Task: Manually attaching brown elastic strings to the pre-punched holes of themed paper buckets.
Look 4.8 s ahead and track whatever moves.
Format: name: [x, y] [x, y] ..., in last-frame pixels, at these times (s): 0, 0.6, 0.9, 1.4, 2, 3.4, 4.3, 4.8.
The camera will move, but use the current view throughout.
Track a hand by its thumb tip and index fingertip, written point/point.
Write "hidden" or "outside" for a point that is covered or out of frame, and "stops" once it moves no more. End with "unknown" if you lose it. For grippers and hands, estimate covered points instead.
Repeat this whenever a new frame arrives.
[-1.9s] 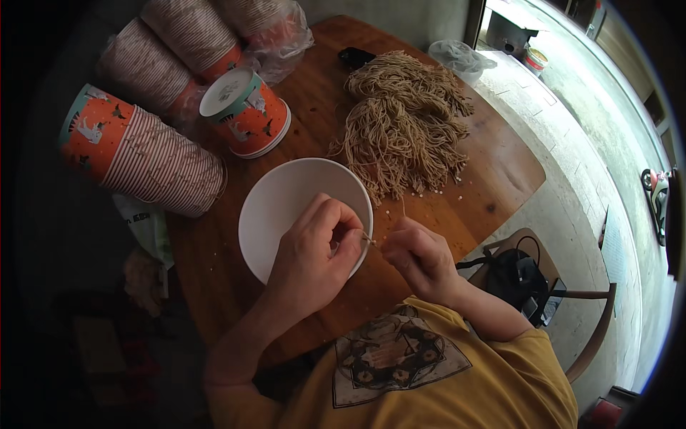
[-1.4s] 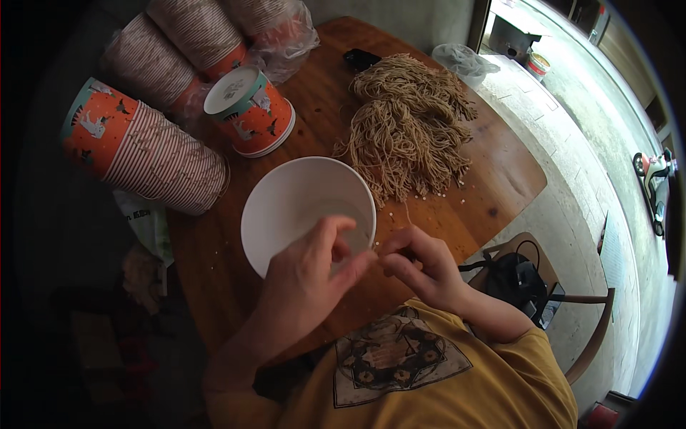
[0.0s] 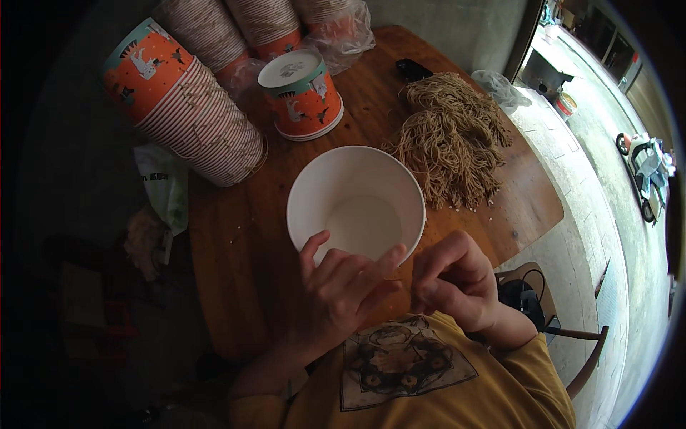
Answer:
orange paper bucket with white interior: [356, 209] [326, 201] [303, 214] [306, 213] [302, 208] [311, 211] stops
brown elastic string: [413, 290] [382, 229] [380, 206] [374, 178] [321, 186] [346, 174] [335, 184] [339, 194]
left hand: [386, 279]/[399, 242] [259, 227]/[264, 235] [241, 200]/[254, 198] [289, 246]/[302, 212] [282, 245]/[292, 213] [310, 254]/[320, 226] [326, 260]/[333, 212] [333, 269]/[344, 220]
right hand: [426, 288]/[427, 276] [498, 237]/[492, 227] [477, 211]/[456, 200] [441, 194]/[433, 182] [342, 251]/[350, 245] [449, 169]/[418, 177] [358, 247]/[355, 256] [360, 243]/[354, 255]

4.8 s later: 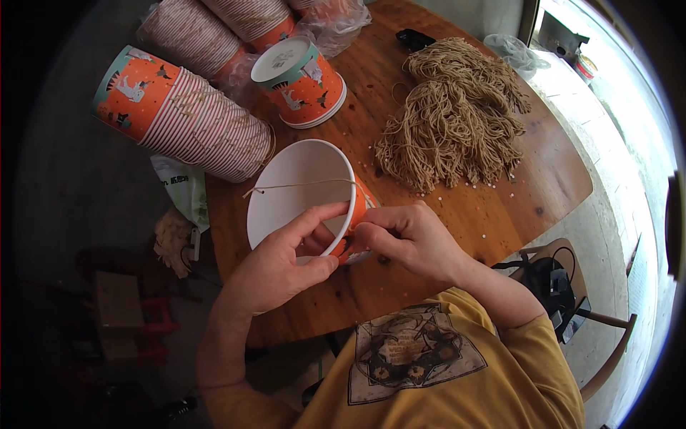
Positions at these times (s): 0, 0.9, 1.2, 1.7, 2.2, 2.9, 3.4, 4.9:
orange paper bucket with white interior: [311, 203] [317, 206] [318, 209] [349, 207] stops
brown elastic string: [338, 181] [353, 188] [356, 198] [390, 190] [399, 212] [375, 148] [388, 142] [411, 219]
left hand: [334, 260]/[345, 208] [349, 238]/[362, 215] [363, 233]/[360, 231] [371, 196]/[376, 197] [402, 213]/[409, 216] [412, 206]/[423, 210] [414, 202]/[424, 197] [412, 227]/[407, 188]
right hand: [362, 231]/[360, 242] [367, 230]/[366, 237] [381, 245]/[379, 242] [421, 201]/[423, 192] [380, 200]/[371, 191] [415, 165]/[418, 148] [408, 239]/[430, 226] [428, 225]/[427, 207]

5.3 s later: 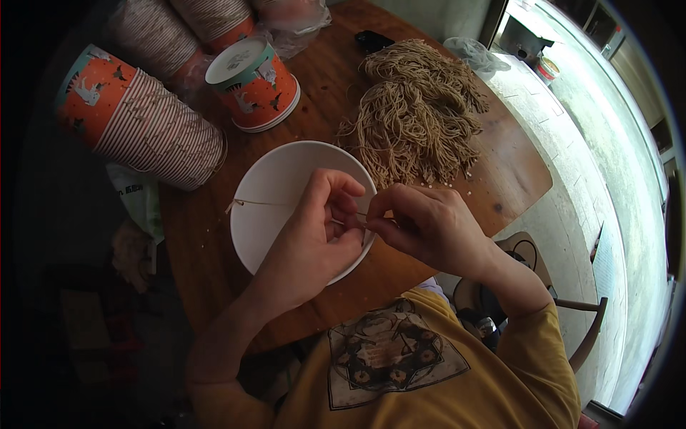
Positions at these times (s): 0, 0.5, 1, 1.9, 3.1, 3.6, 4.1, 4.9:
brown elastic string: [359, 214] [363, 224] [368, 227] [373, 213] [368, 202] [367, 201] [362, 195] [361, 190]
left hand: [362, 233]/[358, 196] [356, 230]/[353, 217] [360, 231]/[360, 221] [370, 231]/[369, 219] [367, 213]/[375, 220] unknown

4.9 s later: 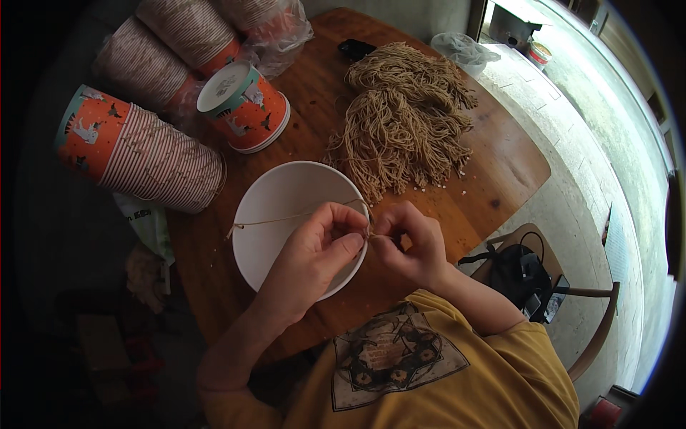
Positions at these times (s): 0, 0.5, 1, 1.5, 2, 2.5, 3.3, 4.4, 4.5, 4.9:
brown elastic string: [348, 203] [348, 203] [310, 214] [305, 217] [354, 207] [352, 204] [354, 202] [357, 202] [356, 202] [369, 227]
right hand: [372, 239]/[381, 233] [374, 232]/[373, 228] [375, 226]/[372, 227] [379, 223]/[370, 222] [374, 225]/[371, 223] [375, 227]/[380, 219] [376, 242]/[377, 230] [381, 223]/[370, 227] stops

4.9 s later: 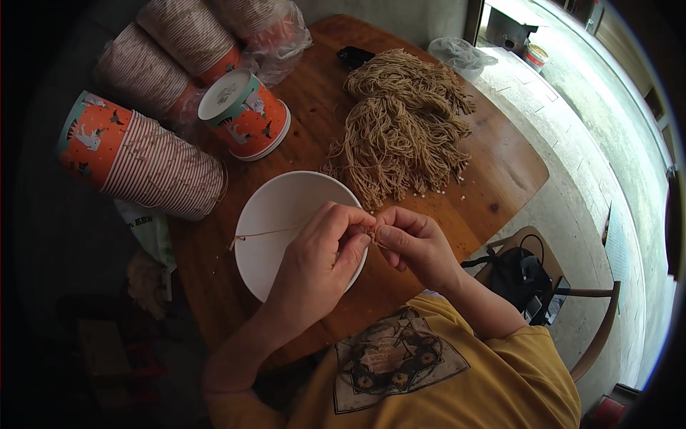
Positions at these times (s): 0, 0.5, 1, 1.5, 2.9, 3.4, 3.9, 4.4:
brown elastic string: [370, 233] [356, 209] [355, 203] [354, 206] [355, 203] [351, 202] [345, 206] [333, 203]
left hand: [364, 238]/[362, 225] [361, 244]/[353, 234] [360, 237]/[355, 231] [359, 238]/[354, 233] [358, 236]/[352, 231] [358, 237]/[352, 232] [360, 250]/[355, 241] [356, 253]/[353, 243]
right hand: [383, 227]/[371, 233] [377, 235]/[374, 236] [371, 238]/[371, 228] [371, 236]/[375, 229] [380, 227]/[375, 226] [374, 234]/[373, 227] [378, 240]/[378, 232] [375, 252]/[373, 240]

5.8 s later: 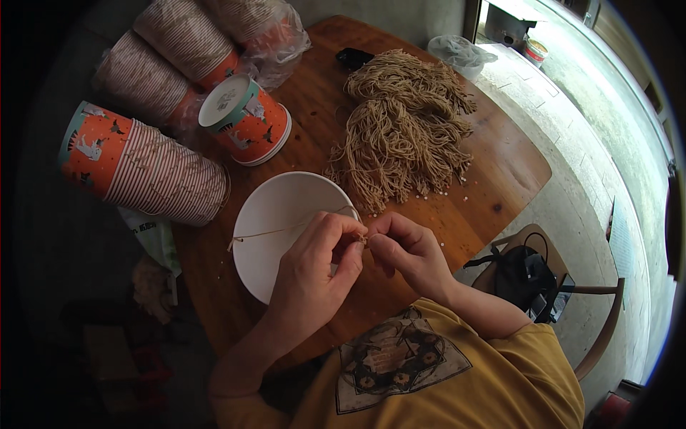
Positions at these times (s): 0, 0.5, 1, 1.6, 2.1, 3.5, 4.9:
brown elastic string: [342, 209] [348, 210] [350, 206] [349, 201] [349, 194] [366, 211] [341, 236]
left hand: [358, 244]/[356, 232] [354, 233]/[349, 229] [353, 231]/[351, 231] [357, 229]/[351, 227] [358, 222]/[360, 228] [361, 221]/[366, 223] [367, 228]/[371, 220]
right hand: [375, 234]/[370, 239] [371, 241]/[375, 226] [373, 233]/[377, 218] [376, 227]/[376, 212] [377, 238]/[383, 226] [391, 227]/[388, 219] [386, 211]/[381, 207]

